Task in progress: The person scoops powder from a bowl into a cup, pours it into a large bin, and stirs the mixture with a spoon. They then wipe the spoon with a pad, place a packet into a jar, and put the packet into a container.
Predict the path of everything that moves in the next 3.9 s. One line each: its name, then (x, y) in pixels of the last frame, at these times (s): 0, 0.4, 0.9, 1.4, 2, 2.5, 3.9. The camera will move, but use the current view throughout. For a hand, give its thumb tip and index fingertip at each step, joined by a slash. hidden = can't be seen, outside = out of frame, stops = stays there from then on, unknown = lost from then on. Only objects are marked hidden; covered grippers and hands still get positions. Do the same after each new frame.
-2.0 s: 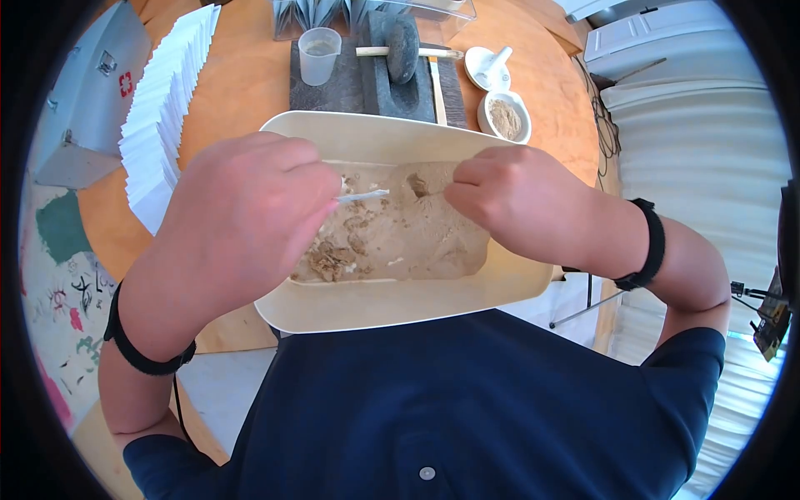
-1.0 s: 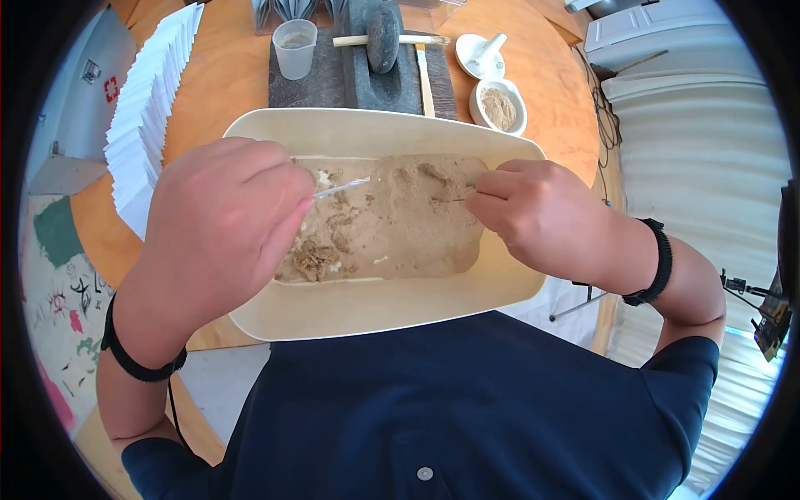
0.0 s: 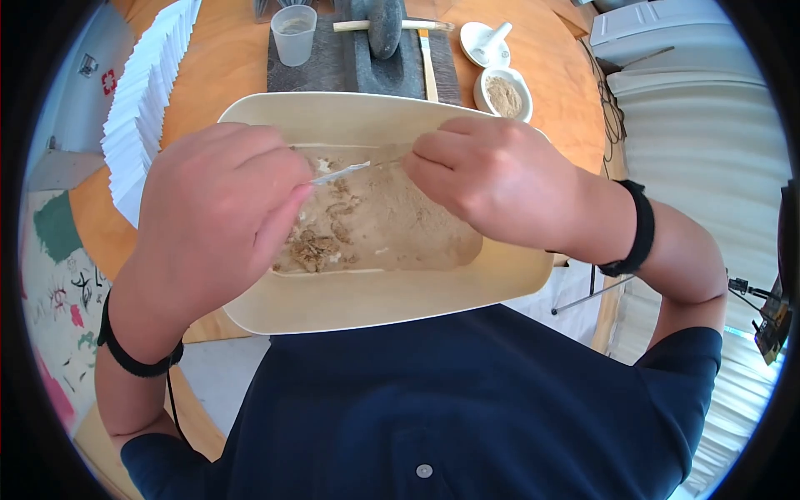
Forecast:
white and blue alcohol wipe packet: (340, 172) (338, 172) (339, 171) (340, 173) (345, 191) (415, 225) (384, 208)
small slim metal spoon: (390, 162) (446, 203) (468, 202) (493, 176) (497, 188) (501, 201) (575, 204)
left hand: (287, 190)/(282, 187) (285, 189)/(281, 186) (287, 188)/(283, 186) (289, 187)/(284, 184) (291, 194)/(283, 198) (333, 243)/(374, 211) (321, 218)/(354, 191)
right hand: (450, 187)/(451, 184) (501, 218)/(506, 217) (514, 228)/(517, 225) (549, 203)/(527, 184) (541, 209)/(522, 203) (566, 209)/(560, 205) (600, 210)/(604, 204)

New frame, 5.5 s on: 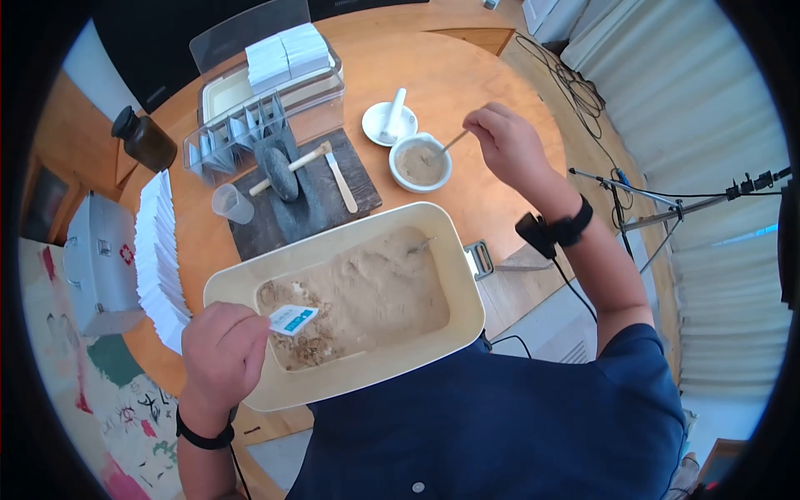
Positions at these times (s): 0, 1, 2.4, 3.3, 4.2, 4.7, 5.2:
large metal spoon: (419, 246) (417, 256) (442, 281) (410, 273) (395, 249) (387, 266) (380, 270)
right hand: (476, 124)/(471, 125) (448, 263)/(453, 261) (479, 303)/(462, 288) (457, 284)/(443, 276) (401, 237)/(422, 247) (399, 257)/(414, 258) (417, 284)/(401, 273)

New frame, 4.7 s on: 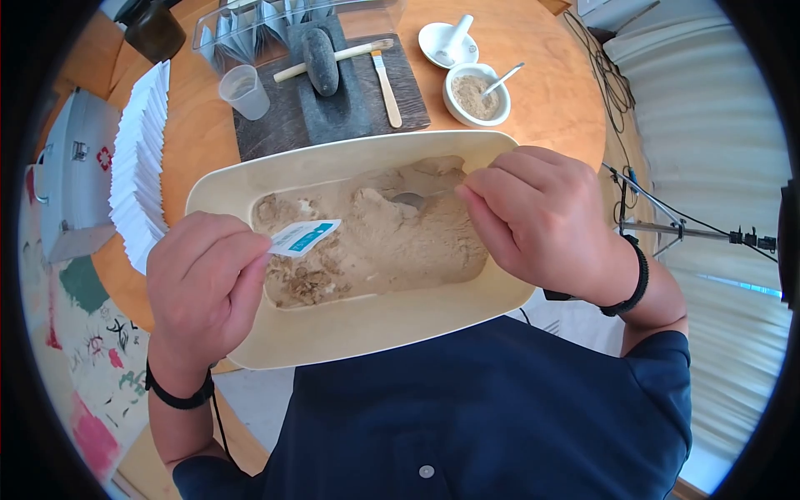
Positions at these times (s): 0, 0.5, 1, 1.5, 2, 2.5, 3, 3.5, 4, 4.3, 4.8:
white and blue alcohol wipe packet: (304, 236) (303, 232) (302, 230) (297, 227) (258, 210) (260, 221) (299, 235) (362, 255) (311, 241) (274, 239) (279, 239)
small white wipe pad: hidden (371, 210) (371, 210) (371, 210) (367, 213) (389, 211) (419, 210) (370, 262) (306, 248) (275, 245) (283, 243)
large metal spoon: (422, 199) (414, 202) (449, 181) (453, 175) (445, 173) (439, 171) (439, 171) (439, 171) (439, 171) (452, 167) (459, 165)
left hand: (257, 253)/(257, 244) (260, 251)/(257, 244) (260, 249)/(256, 244) (253, 243)/(249, 245) (226, 235)/(219, 244) (228, 237)/(224, 237) (262, 224)/(260, 225) (336, 260)/(327, 246) (268, 231)/(263, 229) (236, 242)/(236, 241) (242, 241)/(241, 237)
right hand: (472, 191)/(492, 197) (488, 229)/(477, 211) (498, 177)/(513, 180) (506, 174)/(515, 176) (382, 200)/(393, 195) (424, 198)/(432, 197) (458, 188)/(465, 184) (403, 236)/(415, 224) (531, 139)/(549, 112) (510, 172)/(522, 153) (512, 154)/(532, 151)

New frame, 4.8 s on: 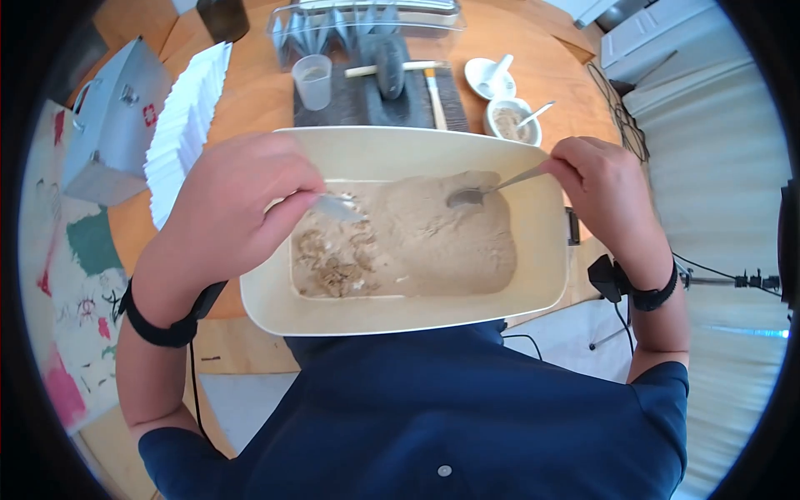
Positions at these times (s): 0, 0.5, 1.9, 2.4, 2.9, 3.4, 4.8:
large metal spoon: (491, 189) (486, 189) (425, 204) (477, 196) (417, 191) (430, 233) (480, 226)
right hand: (548, 166)/(565, 166) (558, 176)/(560, 176) (456, 210)/(448, 203) (513, 194)/(495, 187) (475, 197)/(449, 191) (490, 216)/(456, 217) (541, 216)/(535, 219)

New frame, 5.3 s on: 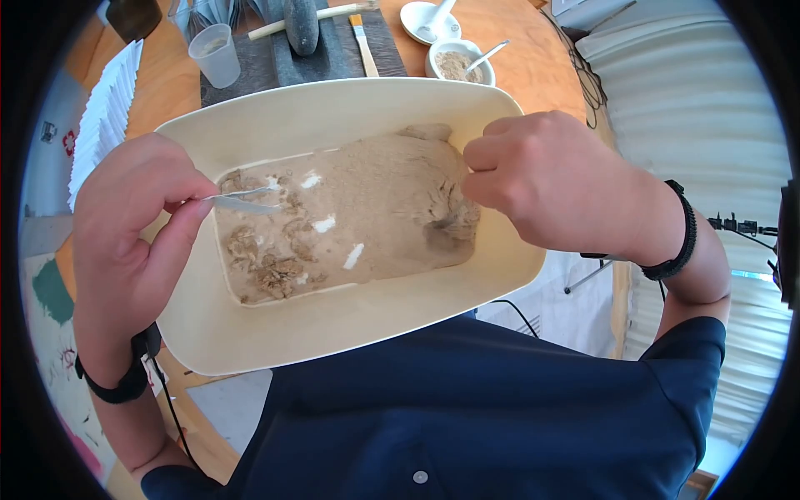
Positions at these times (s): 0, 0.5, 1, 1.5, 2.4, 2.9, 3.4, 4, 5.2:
large metal spoon: (448, 220) (447, 238) (435, 220) (448, 221) (396, 195) (343, 155) (373, 155) (393, 136) (458, 118)
right hand: (513, 189)/(516, 190) (506, 213)/(507, 213) (507, 206)/(493, 202) (505, 198)/(483, 198) (458, 170)/(433, 173) (425, 135)/(387, 136) (426, 140)/(400, 136) (456, 130)/(423, 121) (527, 122)/(540, 126)

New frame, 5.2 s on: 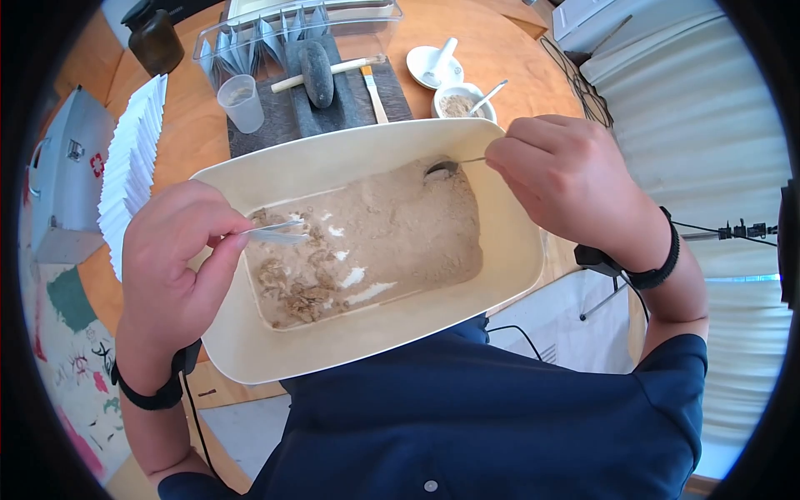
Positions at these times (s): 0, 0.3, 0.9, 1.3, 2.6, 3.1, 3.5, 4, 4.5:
cream plastic bin marked HOUSE: (365, 247) (365, 247) (365, 247) (365, 247) (382, 259) (620, 193) (613, 116) (573, 92) (591, 80)
white and blue alcohol wipe packet: (275, 226) (276, 227) (272, 228) (283, 345) (224, 310) (617, 119) (596, 45) (568, 31) outside
small white wipe pad: (278, 237) (279, 238) (274, 239) hidden (236, 340) (604, 154) (587, 54) (559, 37) (573, 5)
large metal spoon: (458, 165) (468, 200) stops
left hand: (231, 237)/(234, 232) (229, 238)/(234, 234) (228, 241)/(228, 233) (257, 314)/(252, 315) (195, 329)/(186, 321) (622, 102)/(605, 94) (596, 34)/(589, 31) (565, 21)/(561, 20) outside
right hand: (516, 166)/(527, 170) (519, 192)/(527, 194) (533, 171)/(540, 160) (540, 194)/(543, 176) (536, 221)/(530, 243) (683, 214)/(673, 222) (672, 167)/(664, 173) (621, 133)/(613, 140) (611, 154)/(610, 160)

